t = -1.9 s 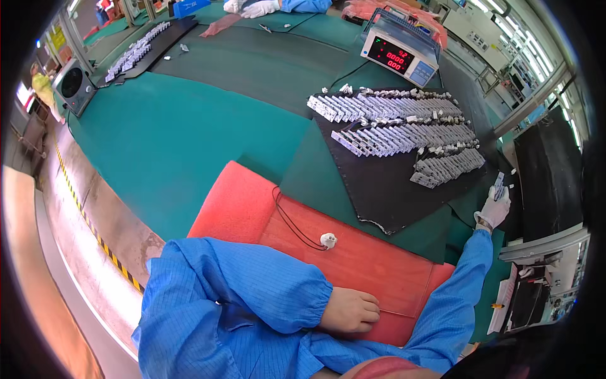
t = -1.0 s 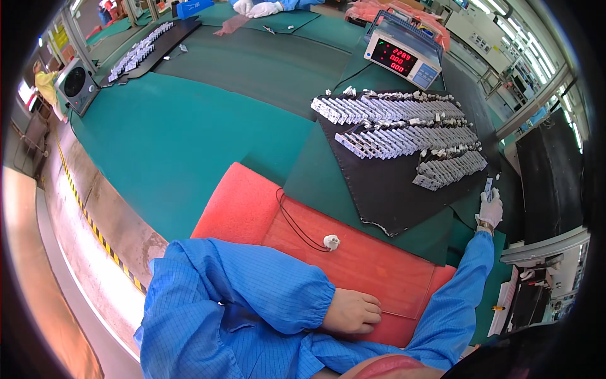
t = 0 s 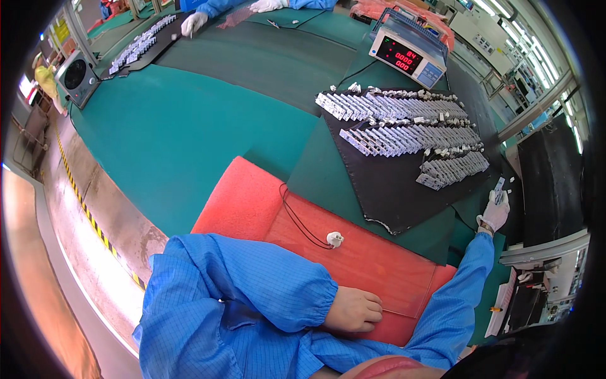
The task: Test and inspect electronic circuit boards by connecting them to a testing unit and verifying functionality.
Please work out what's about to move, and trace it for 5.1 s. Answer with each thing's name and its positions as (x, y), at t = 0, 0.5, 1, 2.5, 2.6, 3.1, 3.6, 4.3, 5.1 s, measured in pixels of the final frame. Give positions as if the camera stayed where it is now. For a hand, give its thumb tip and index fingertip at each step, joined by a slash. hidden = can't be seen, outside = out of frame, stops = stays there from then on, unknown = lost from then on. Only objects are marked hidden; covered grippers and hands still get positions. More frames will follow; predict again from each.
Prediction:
small stack of LED circuit boards: (499, 189) (525, 192) (415, 200) (399, 201) stops
LED circuit board with white plug: hidden hidden hidden (390, 229) (393, 230) (391, 244) (391, 239) (384, 242) (339, 129)
left hand: (361, 330)/(370, 325) (361, 330)/(367, 324) (355, 325)/(370, 325) (343, 229)/(349, 222) (342, 229)/(349, 224) (334, 233)/(338, 227) (332, 238)/(335, 232) (337, 228)/(342, 226) (310, 148)/(313, 148)
right hand: (494, 191)/(504, 192) (520, 186)/(525, 192) (416, 221)/(431, 190) (401, 247)/(393, 230) (403, 254)/(403, 231) (401, 266)/(409, 239) (408, 255)/(402, 245) (407, 243)/(397, 236) (397, 233)/(406, 219)

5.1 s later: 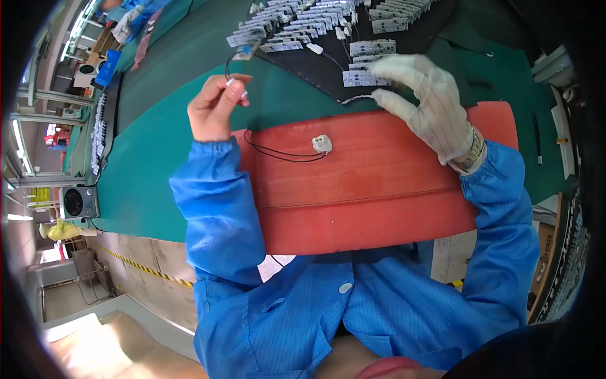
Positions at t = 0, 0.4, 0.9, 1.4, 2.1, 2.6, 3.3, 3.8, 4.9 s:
LED circuit board with white plug: (247, 47) (345, 92) (358, 118) (345, 131) (381, 107) (375, 130) (372, 110) (227, 55) (184, 39)
left hand: (237, 84)/(243, 81) (324, 154)/(330, 131) (314, 162)/(333, 159) (290, 121)/(285, 109) (319, 138)/(315, 127) (324, 143)/(317, 126) (320, 140)/(314, 125) (196, 69)/(208, 63) (215, 26)/(200, 30)
right hand: (384, 94)/(380, 72) (391, 79)/(365, 103) (382, 98)/(362, 96) (356, 162)/(333, 148) (406, 126)/(393, 85) (394, 109)/(389, 111) (401, 97)/(392, 94) (394, 44)/(385, 26) (390, 64)/(381, 38)

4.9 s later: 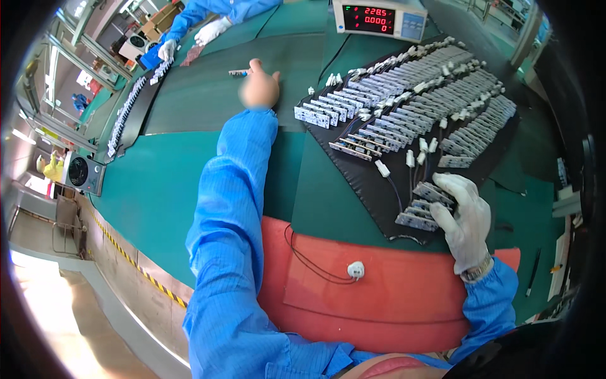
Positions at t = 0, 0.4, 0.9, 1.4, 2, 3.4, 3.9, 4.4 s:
LED circuit board with white plug: (242, 72) (269, 100) (446, 334) (413, 308) (398, 303) (403, 321) (245, 162) (245, 162)
LED circuit board with white plug: hidden hidden hidden hidden hidden hidden (463, 170) (423, 226)
LED circuit board with white plug: hidden hidden hidden hidden hidden hidden (462, 182) (417, 249)
left hand: (277, 70)/(261, 67) (262, 63)/(256, 69) (338, 201)/(356, 198) (349, 245)/(360, 242) (350, 260)/(357, 255) (358, 259)/(360, 253) (268, 138)/(270, 125) (372, 249)/(381, 247)
right hand: (442, 207)/(444, 179) (448, 197)/(456, 180) (439, 220)/(399, 210) (429, 264)/(421, 227) (443, 246)/(432, 235) (455, 199)/(460, 178) (480, 177)/(468, 156) (446, 240)/(418, 229)

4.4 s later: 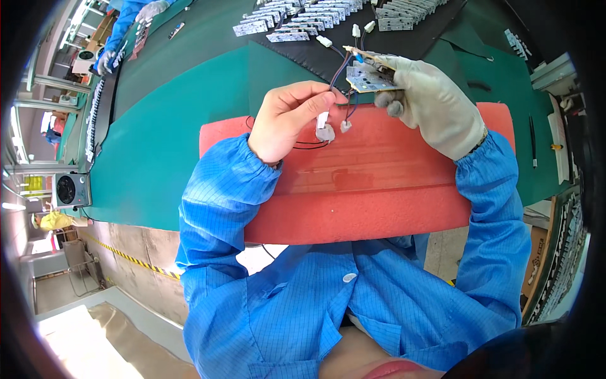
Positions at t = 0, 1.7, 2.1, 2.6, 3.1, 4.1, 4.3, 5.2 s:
LED circuit board with white plug: (370, 60) (383, 94) (376, 70) (355, 60) (347, 60) (356, 60) (353, 51) (514, 97)
LED circuit board with white plug: (373, 81) (422, 145) (419, 129) (399, 111) (389, 113) (382, 110) (402, 116) (397, 125)
left hand: (330, 101)/(342, 101) (324, 133)/(319, 123) (309, 100)/(310, 94) (309, 86)/(314, 85) (298, 80)/(309, 82) (284, 75)/(297, 77) (292, 77)/(305, 76) (342, 149)/(349, 111)
right hand: (395, 57)/(368, 66) (407, 111)/(394, 98) (402, 106)/(396, 69) (380, 96)/(380, 61) (373, 95)/(374, 64) (369, 96)/(368, 62) (390, 93)/(395, 58) (441, 131)/(413, 93)

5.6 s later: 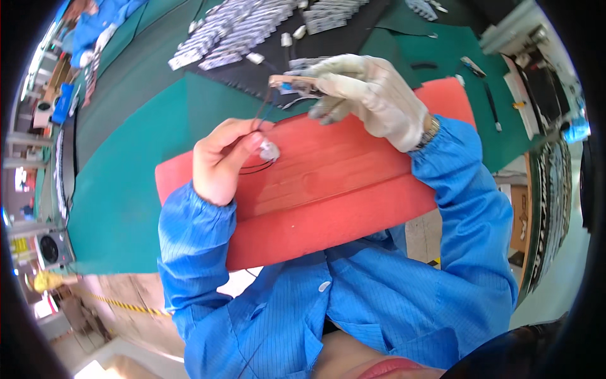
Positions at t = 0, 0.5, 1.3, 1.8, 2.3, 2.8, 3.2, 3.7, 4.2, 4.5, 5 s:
LED circuit board with white plug: (296, 84) (307, 101) (309, 117) (306, 113) hidden hidden hidden hidden hidden hidden hidden
black tweezers: (492, 106) (492, 106) (492, 106) (492, 106) (492, 106) (492, 106) (492, 106) (490, 102) (495, 99) (492, 93) (513, 67)
left hand: (252, 138)/(259, 125) (251, 144)/(252, 132) (254, 146)/(254, 133) (254, 151)/(249, 136) (123, 116)/(129, 107) (353, 265)/(349, 240) (402, 308)/(419, 274) (291, 226)/(284, 200) (298, 231)/(288, 199) (298, 228)/(290, 198) (300, 225)/(291, 200)
right hand: (332, 90)/(309, 78) (337, 116)/(318, 75) (324, 96)/(324, 101) (319, 90)/(324, 106) (328, 76)/(319, 82) (521, 170)/(518, 148) (508, 148)/(516, 140) (503, 116)/(504, 118) (511, 102)/(510, 98) (501, 97)/(500, 93) (522, 71)/(528, 66)

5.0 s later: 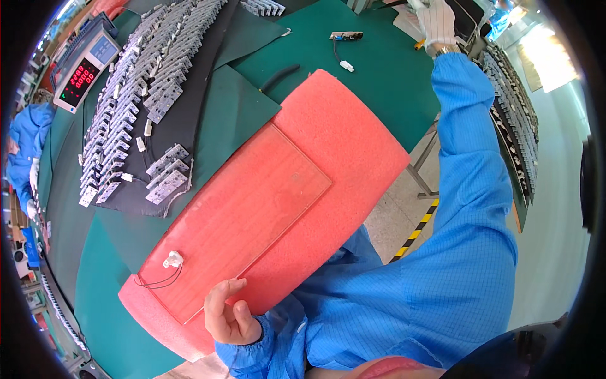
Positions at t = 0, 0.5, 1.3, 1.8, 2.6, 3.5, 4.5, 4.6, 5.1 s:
bunch of LED circuit boards with plugs: (263, 7) (263, 7) (263, 7) outside (181, 204) (198, 216) (223, 202) stops
left hand: (239, 301)/(221, 282) (235, 298)/(220, 278) (256, 292)/(240, 280) (253, 290)/(238, 275) (170, 266)/(168, 249) (170, 250)/(168, 238) (175, 262)/(164, 255) (175, 263)/(165, 255) (175, 267)/(165, 258)
right hand: (412, 1)/outside outside outside outside (153, 169)/(157, 198) (146, 204)/(163, 207) (232, 187)/(187, 180) (234, 185)/(188, 180) (216, 175)/(195, 169)

